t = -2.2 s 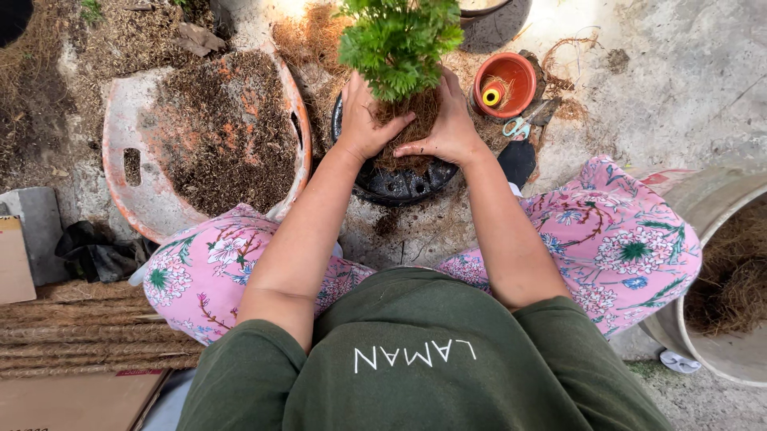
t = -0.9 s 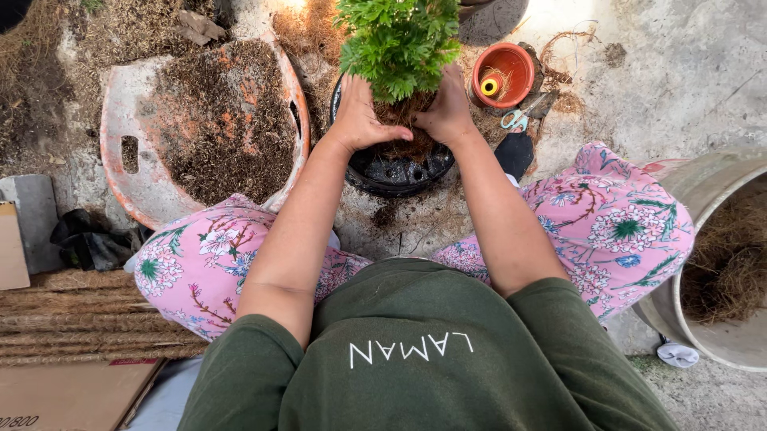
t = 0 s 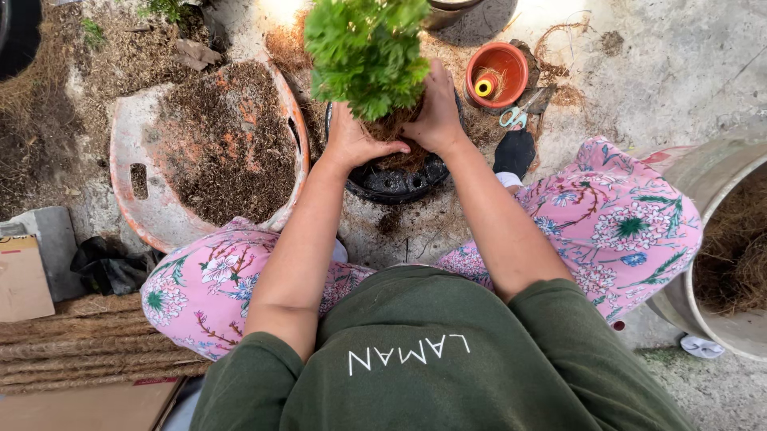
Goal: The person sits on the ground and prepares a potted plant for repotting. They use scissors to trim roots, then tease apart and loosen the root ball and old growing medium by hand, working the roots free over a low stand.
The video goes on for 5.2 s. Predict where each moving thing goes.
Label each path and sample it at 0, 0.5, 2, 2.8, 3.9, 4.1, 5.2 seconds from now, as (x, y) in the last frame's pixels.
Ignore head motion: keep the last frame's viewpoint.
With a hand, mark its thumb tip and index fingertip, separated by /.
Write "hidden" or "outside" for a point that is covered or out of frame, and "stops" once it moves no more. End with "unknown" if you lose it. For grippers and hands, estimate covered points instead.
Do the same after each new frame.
leafy green plant with coir-wrapped root ball: (374, 74) (379, 86) (354, 85) (350, 86) (345, 84) (349, 85) (343, 91)
left hand: (405, 154)/(370, 82) (403, 158)/(387, 95) (395, 126)/(386, 91) (385, 122)/(379, 98) (377, 118)/(377, 90) (373, 116)/(380, 94) (386, 114)/(386, 92)
right hand: (394, 125)/(404, 66) (377, 111)/(394, 76) (391, 124)/(389, 68) (403, 128)/(406, 58) (405, 90)/(391, 84) (412, 92)/(404, 67) (415, 113)/(401, 108)

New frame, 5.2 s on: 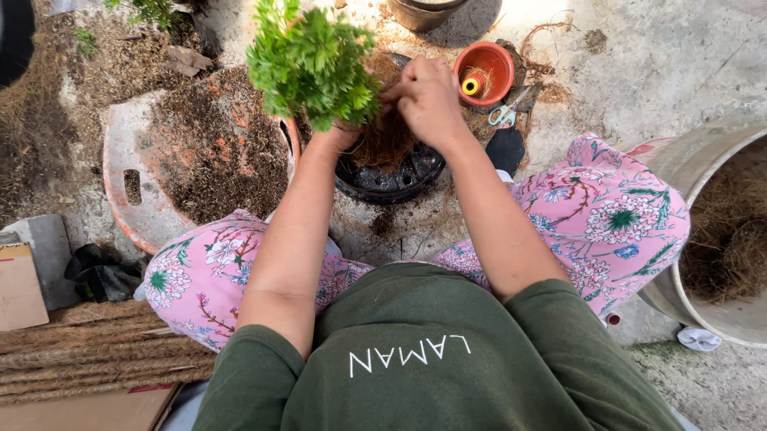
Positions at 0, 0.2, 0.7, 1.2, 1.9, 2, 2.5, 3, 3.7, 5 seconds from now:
leafy green plant with coir-wrapped root ball: (336, 86) (342, 92) (349, 108) (344, 97) (351, 81) (352, 79) (356, 75) (353, 84) (339, 79) (320, 96)
left hand: (379, 108)/(379, 88) (375, 96)/(375, 77) (360, 75)/(368, 53) (389, 117)/(383, 86) (392, 105)/(388, 79) (394, 105)/(387, 75) (392, 88)/(379, 71) (391, 88)/(374, 72) (346, 73)/(365, 64) (348, 93)/(353, 78)
right hand: (407, 106)/(393, 101) (421, 68)/(401, 51) (413, 63)/(393, 76) (423, 62)/(395, 61) (408, 79)/(390, 64) (410, 77)/(390, 62) (404, 101)/(397, 73) (421, 85)/(412, 51) (535, 31)/(529, 18) (492, 77)/(498, 64)

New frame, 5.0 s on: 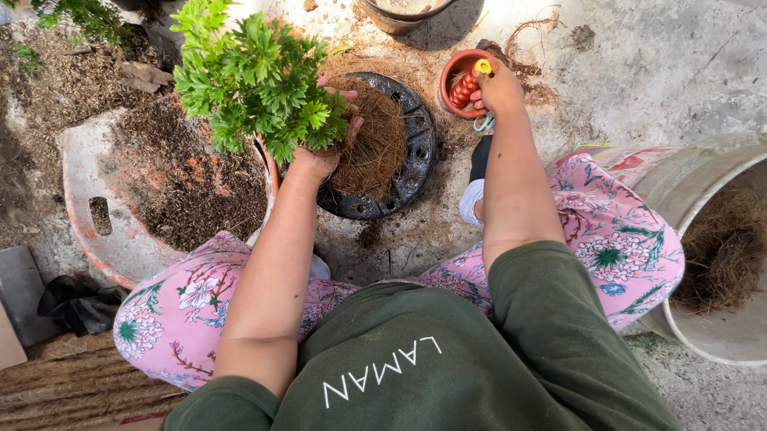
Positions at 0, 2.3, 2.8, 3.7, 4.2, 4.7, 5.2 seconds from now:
leafy green plant with coir-wrapped root ball: (294, 102) (294, 98) (271, 128) (274, 111) (320, 91) stops
left hand: (323, 98)/(328, 81) (315, 92)/(328, 76) (320, 113)/(316, 91) (315, 101)/(316, 83) (312, 75)/(342, 67) (350, 96)/(366, 72) (362, 109)/(367, 81)
right hand: (475, 72)/(481, 58) outside (474, 125)/(481, 118) (520, 97)/(523, 99) (532, 28)/(523, 45) (474, 47)/(475, 46) (423, 22)/(426, 21)

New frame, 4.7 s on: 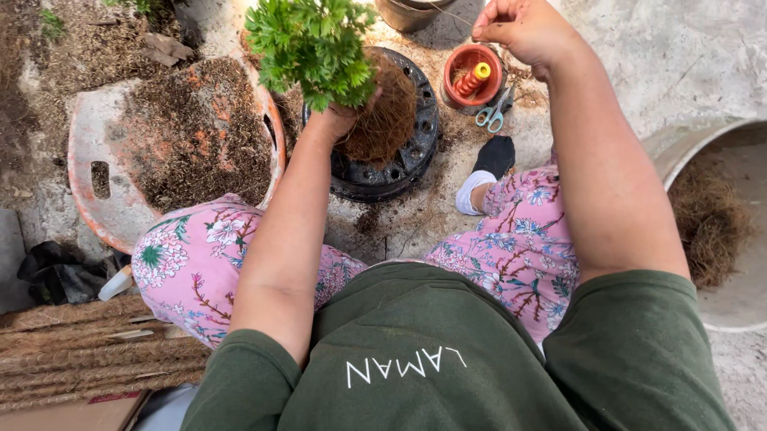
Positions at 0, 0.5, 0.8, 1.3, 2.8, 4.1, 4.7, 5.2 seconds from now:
left hand: (358, 85)/(375, 63) (369, 97)/(376, 70) (375, 103)/(372, 86) (376, 104)/(377, 80) (340, 76)/(358, 62) (324, 71)/(351, 62) (323, 63)/(350, 56) (320, 60)/(346, 50)
right hand: (480, 37)/(482, 37) (434, 11)/(438, 11) (402, 29)/(406, 30) (380, 45)/(382, 45) (457, 59)/(464, 64) (434, 220)/(435, 215) (414, 195)/(425, 168) (379, 198)/(384, 210)

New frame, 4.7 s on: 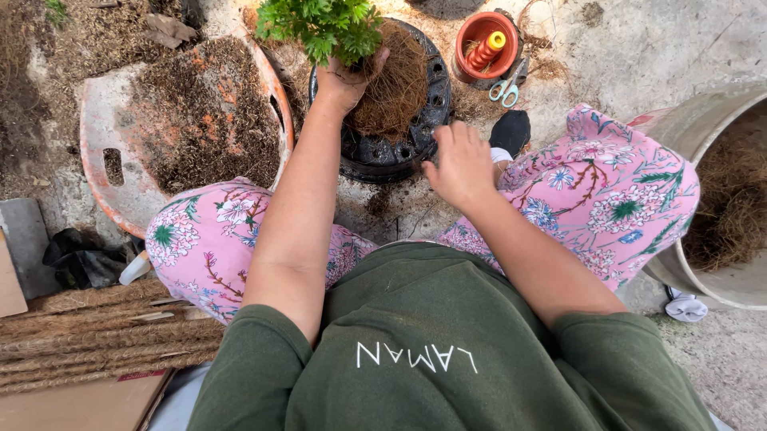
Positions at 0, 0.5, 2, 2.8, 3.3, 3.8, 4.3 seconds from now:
leafy green plant with coir-wrapped root ball: (348, 48) (348, 48) (373, 65) (283, 32) (323, 51) (345, 63) (302, 40)
left hand: (331, 34)/(359, 25) (328, 31)/(355, 20) (396, 98)/(401, 75) (339, 25)/(334, 12) (397, 80)/(392, 67) (387, 92)/(389, 58) (357, 38)/(316, 31)
right hand: (428, 169)/(439, 140) (392, 172)/(397, 185) (425, 51)/(426, 57) (380, 140)/(389, 153) (443, 59)/(436, 61) (428, 52)/(423, 72) (368, 143)/(370, 157)

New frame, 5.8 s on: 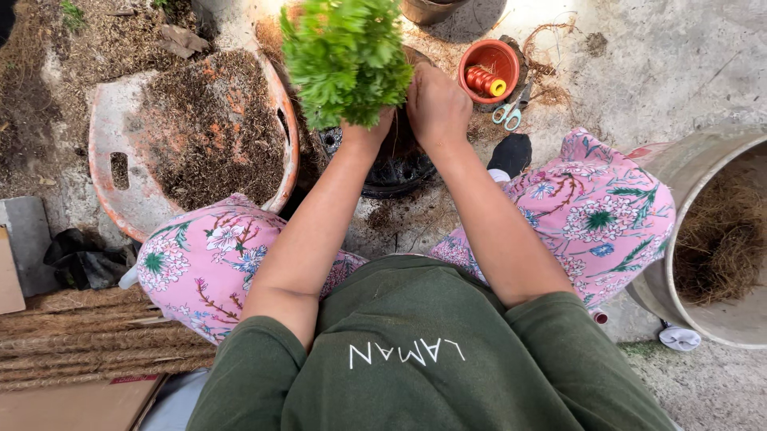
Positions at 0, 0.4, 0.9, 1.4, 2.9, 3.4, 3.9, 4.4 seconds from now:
leafy green plant with coir-wrapped root ball: (357, 74) (372, 68) (368, 72) (361, 56) (316, 38) (303, 68) (375, 68) (363, 76)
left hand: (395, 91)/(385, 68) (396, 108)/(384, 76) (389, 110)/(383, 73) (381, 80)/(360, 53) (350, 49)/(316, 27) (364, 75)/(361, 37) (392, 98)/(376, 68) (334, 63)/(357, 56)
right hand: (412, 76)/(420, 85) (415, 79)/(422, 79) (416, 79)/(421, 79) (420, 115)/(420, 131) (380, 138)/(380, 155) (445, 73)/(426, 74) (442, 62)/(441, 66) (433, 64)/(418, 43)

